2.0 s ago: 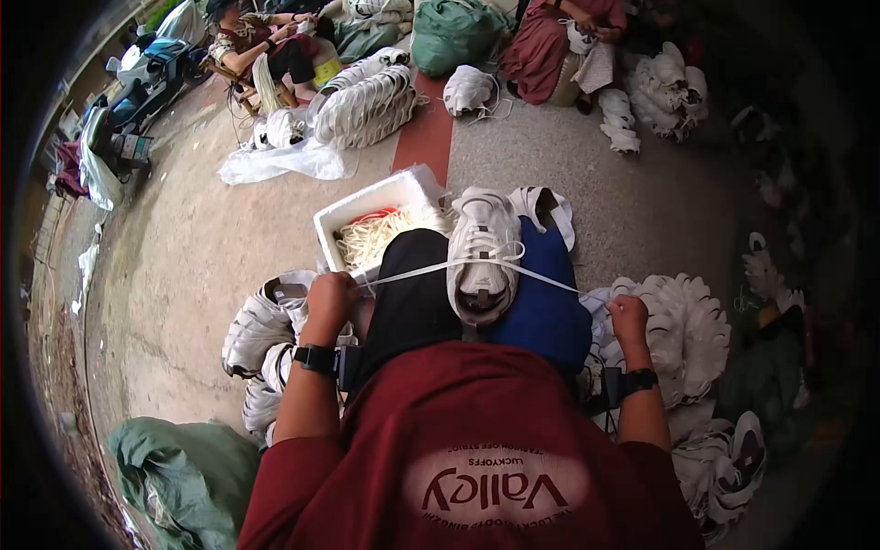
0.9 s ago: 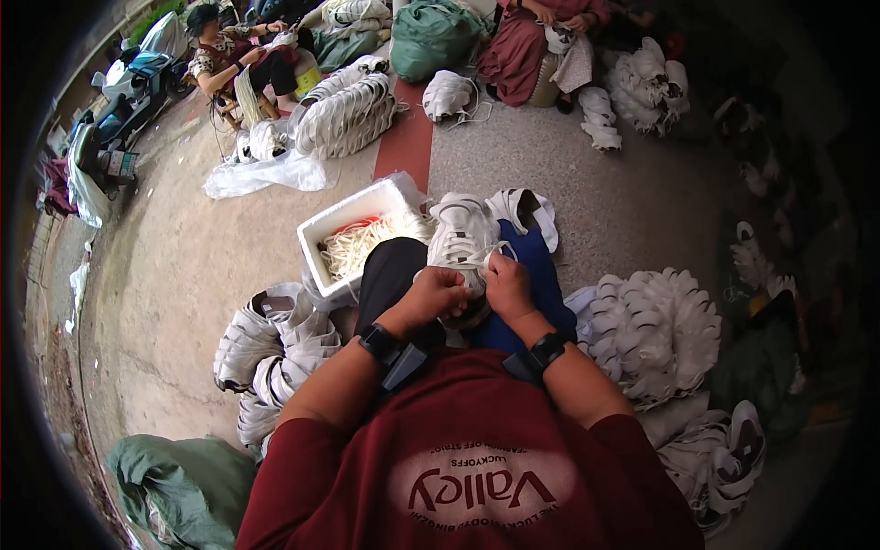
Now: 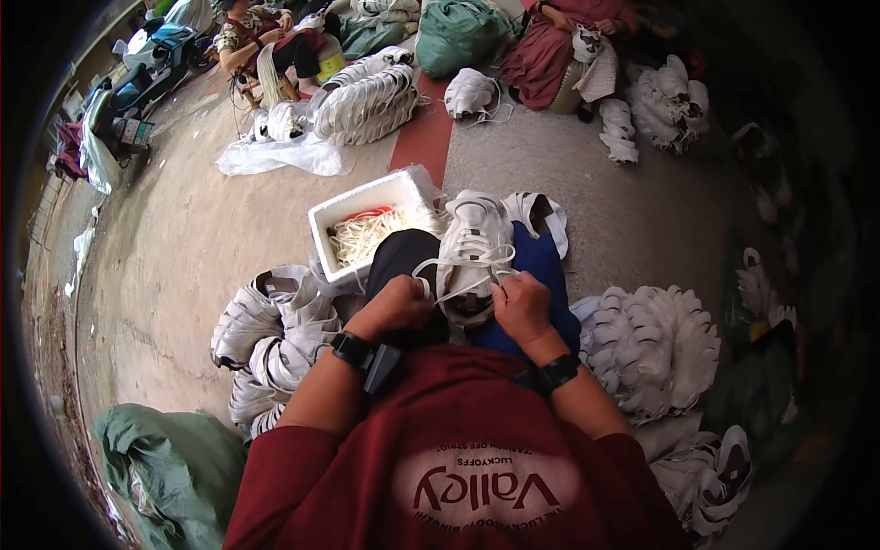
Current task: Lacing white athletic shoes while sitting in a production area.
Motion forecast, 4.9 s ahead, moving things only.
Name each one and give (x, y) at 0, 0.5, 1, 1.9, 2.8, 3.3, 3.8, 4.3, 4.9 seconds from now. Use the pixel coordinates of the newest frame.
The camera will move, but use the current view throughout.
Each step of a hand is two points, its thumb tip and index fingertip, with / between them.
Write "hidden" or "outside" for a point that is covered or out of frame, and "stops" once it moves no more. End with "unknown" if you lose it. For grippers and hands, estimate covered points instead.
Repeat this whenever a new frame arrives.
white laced shoe upper: (474, 254) (478, 245) (478, 245) (477, 249) (539, 225) (557, 237) (497, 257) hidden hidden
white shoelace: (470, 267) (467, 253) (469, 252) (478, 266) (548, 245) (579, 237) (510, 243) hidden hidden
white shoe upper with dark tongue tabs: hidden hidden hidden hidden (470, 247) (447, 221) (441, 219) (479, 239) (480, 237)
left hand: (432, 303)/(429, 311) (440, 264)/(439, 264) (447, 263)/(447, 263) (432, 273)/(433, 257) (460, 310)/(465, 302) (430, 271)/(420, 255) (436, 281)/(426, 262) (472, 312)/(476, 303) (475, 264)/(469, 236)
right hand: (494, 289)/(504, 292) (466, 282)/(459, 282) (460, 285)/(457, 277) (471, 331)/(474, 322) (510, 280)/(524, 273) (539, 276)/(547, 259) (471, 295)/(471, 285) (482, 249)/(507, 229) (485, 278)/(506, 244)

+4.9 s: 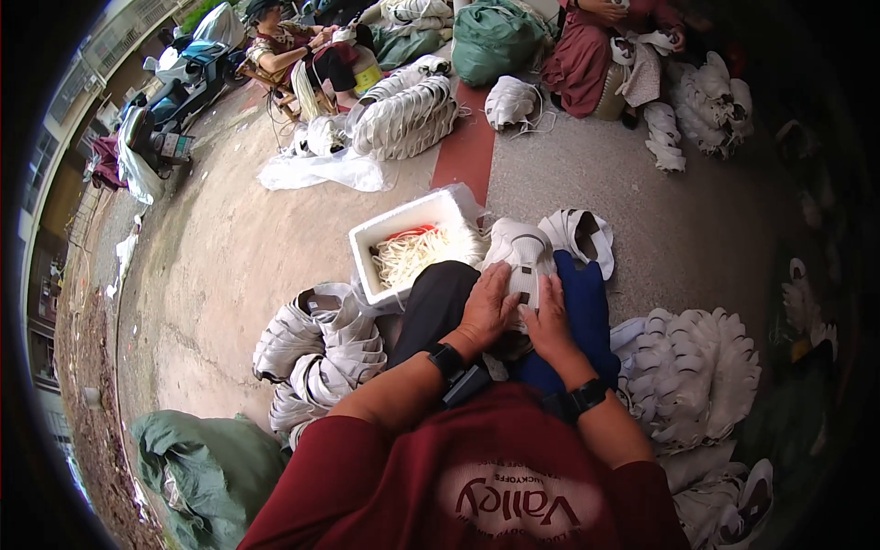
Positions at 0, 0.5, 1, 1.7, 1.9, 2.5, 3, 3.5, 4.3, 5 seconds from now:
white shoe upper with dark tongue tabs: (518, 268) (517, 279) (517, 279) (517, 279) (517, 279) (517, 279) (517, 279) (517, 279) (509, 293) (509, 292)
flat white shoelace: hidden hidden hidden (428, 237) (408, 290) (468, 328) (516, 333) (519, 324) (509, 266) (514, 266)
left hand: (513, 296)/(507, 267) (421, 284)/(424, 269) (447, 284)/(458, 276) (404, 244)/(405, 242) (471, 324)/(479, 321) (352, 293)/(350, 294) (525, 340)/(526, 325) (539, 335)/(537, 313) (500, 267)/(500, 270) (506, 265)/(505, 263)
right hand: (523, 309)/(545, 274) (581, 311)/(592, 292) (583, 315)/(590, 294) (576, 308)/(586, 289) (506, 322)/(511, 286) (567, 360)/(567, 361) (515, 341)/(517, 343) (518, 333)/(523, 335) (519, 270)/(531, 266) (520, 267)/(527, 265)

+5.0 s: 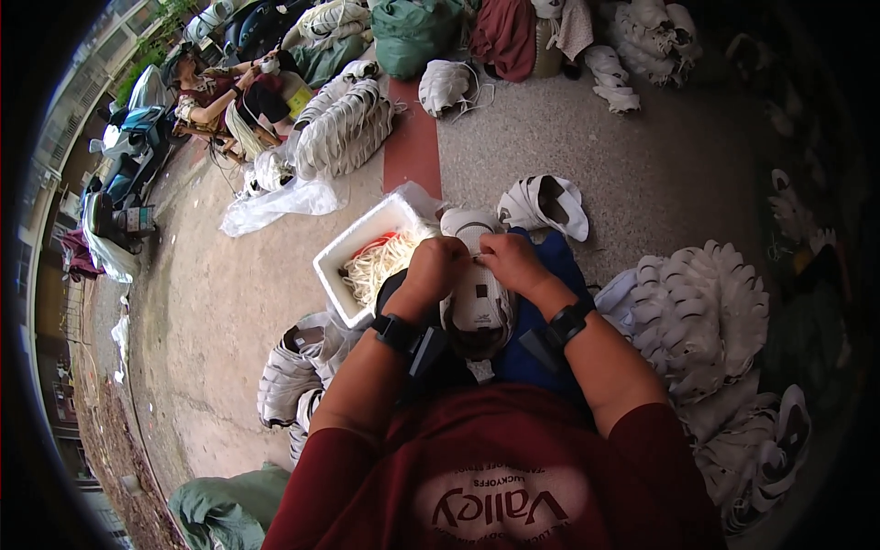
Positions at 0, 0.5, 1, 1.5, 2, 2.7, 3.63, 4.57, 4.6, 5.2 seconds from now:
flat white shoelace: (473, 257) (476, 257) (481, 257) (480, 256) (483, 256) (478, 253) (443, 276) (469, 262) (470, 262) (482, 261)
left hand: (465, 259)/(464, 257) (468, 261)/(469, 260) (471, 261)/(465, 260) (471, 259)/(463, 258) (469, 261)/(462, 256) (296, 308)/(299, 311) (299, 361)/(303, 372) (439, 311)/(436, 317) (438, 310)/(436, 317) (471, 272)/(476, 260)
right hand: (480, 256)/(487, 253) (480, 263)/(486, 250) (483, 257)/(490, 248) (484, 258)/(489, 250) (499, 258)/(501, 255) (781, 314)/(787, 306) (528, 276)/(532, 279) (489, 252)/(491, 247) (486, 254)/(489, 249) (486, 257)/(491, 256)

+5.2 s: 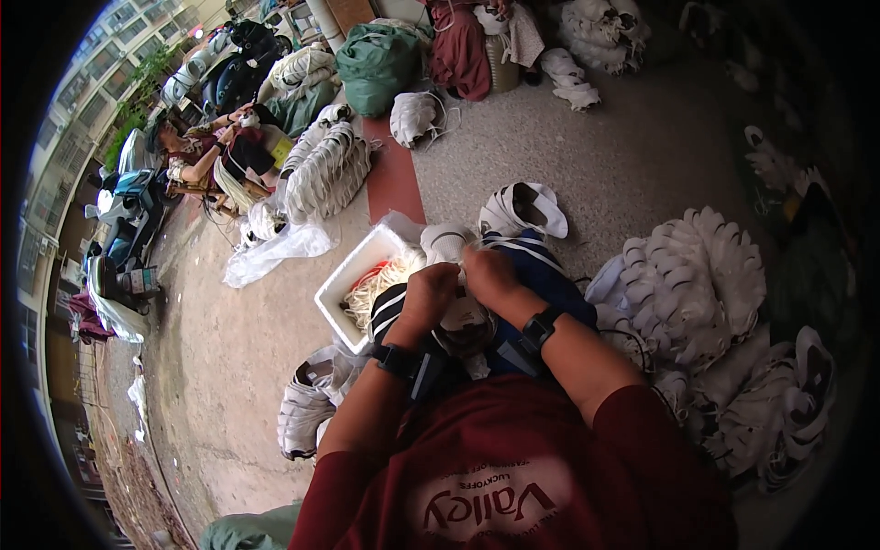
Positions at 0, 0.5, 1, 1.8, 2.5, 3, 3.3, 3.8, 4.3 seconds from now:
white shoe upper with dark tongue tabs: (458, 286) (459, 287) (456, 278) (454, 285) (458, 278) (456, 270) (455, 263) (455, 280) (461, 291)
flat white shoelace: (461, 268) (466, 267) (430, 288) (437, 278) (502, 243) (507, 243) (511, 243) (502, 245) (465, 254)
left hand: (452, 279)/(456, 268) (464, 276)/(461, 276) (471, 319)/(467, 321) (431, 266)/(431, 271) (450, 261)/(440, 261) (450, 282)/(448, 278) (453, 276)/(448, 278) (440, 282)/(442, 277) (440, 281)/(439, 281)
right hand: (464, 264)/(469, 263) (476, 269)/(477, 265) (477, 267)/(480, 265) (456, 279)/(452, 265) (459, 273)/(453, 260) (457, 267)/(454, 267) (459, 268)/(456, 264) (448, 276)/(450, 276) (564, 193)/(545, 218)

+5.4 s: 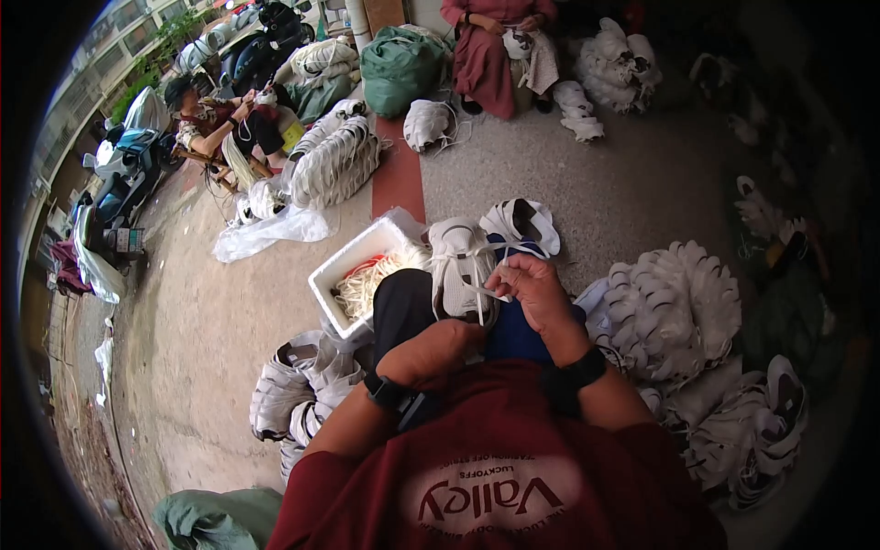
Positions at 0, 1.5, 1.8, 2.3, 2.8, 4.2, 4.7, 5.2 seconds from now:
flat white shoelace: (481, 275) (455, 251) (417, 255) (417, 279) (455, 257) (510, 238) (456, 304) (457, 306)
left hand: (470, 347)/(471, 340) (472, 320)/(479, 293) (479, 319)/(485, 295) (444, 254)/(447, 268) (448, 261)/(444, 264) (432, 255)/(430, 244) (493, 316)/(484, 319) (497, 321)/(484, 321)
right hand: (505, 268)/(499, 272) (493, 194)/(490, 210) (738, 36)/(633, 80) (576, 255)/(569, 209) (598, 210)/(580, 203) (512, 214)/(533, 223) (472, 235)/(475, 233) (479, 254)/(483, 258)

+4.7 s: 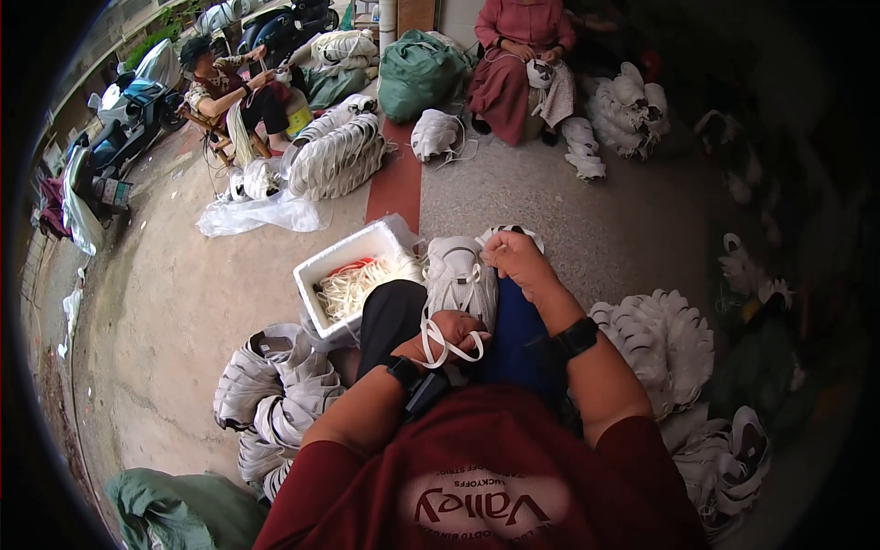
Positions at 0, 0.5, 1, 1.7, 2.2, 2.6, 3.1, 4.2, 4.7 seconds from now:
flat white shoelace: (451, 323) (448, 325) (445, 325) (442, 326) (433, 340) (456, 355) (453, 349) (454, 343) (460, 290)
left hand: (484, 339)/(474, 341) (487, 345)/(474, 343) (487, 345)/(477, 341) (488, 343)/(476, 340) (498, 363)/(472, 372) (502, 394)/(485, 400) (499, 378)/(478, 382) (503, 372)/(488, 369) (281, 333)/(293, 351)
right hand: (478, 258)/(480, 256) (477, 276)/(480, 281) (480, 278)/(481, 275) (472, 269)/(478, 279) (454, 279)/(473, 282) (460, 274)/(478, 280) (477, 299)/(482, 285) (461, 325)/(461, 311) (598, 323)/(594, 336)

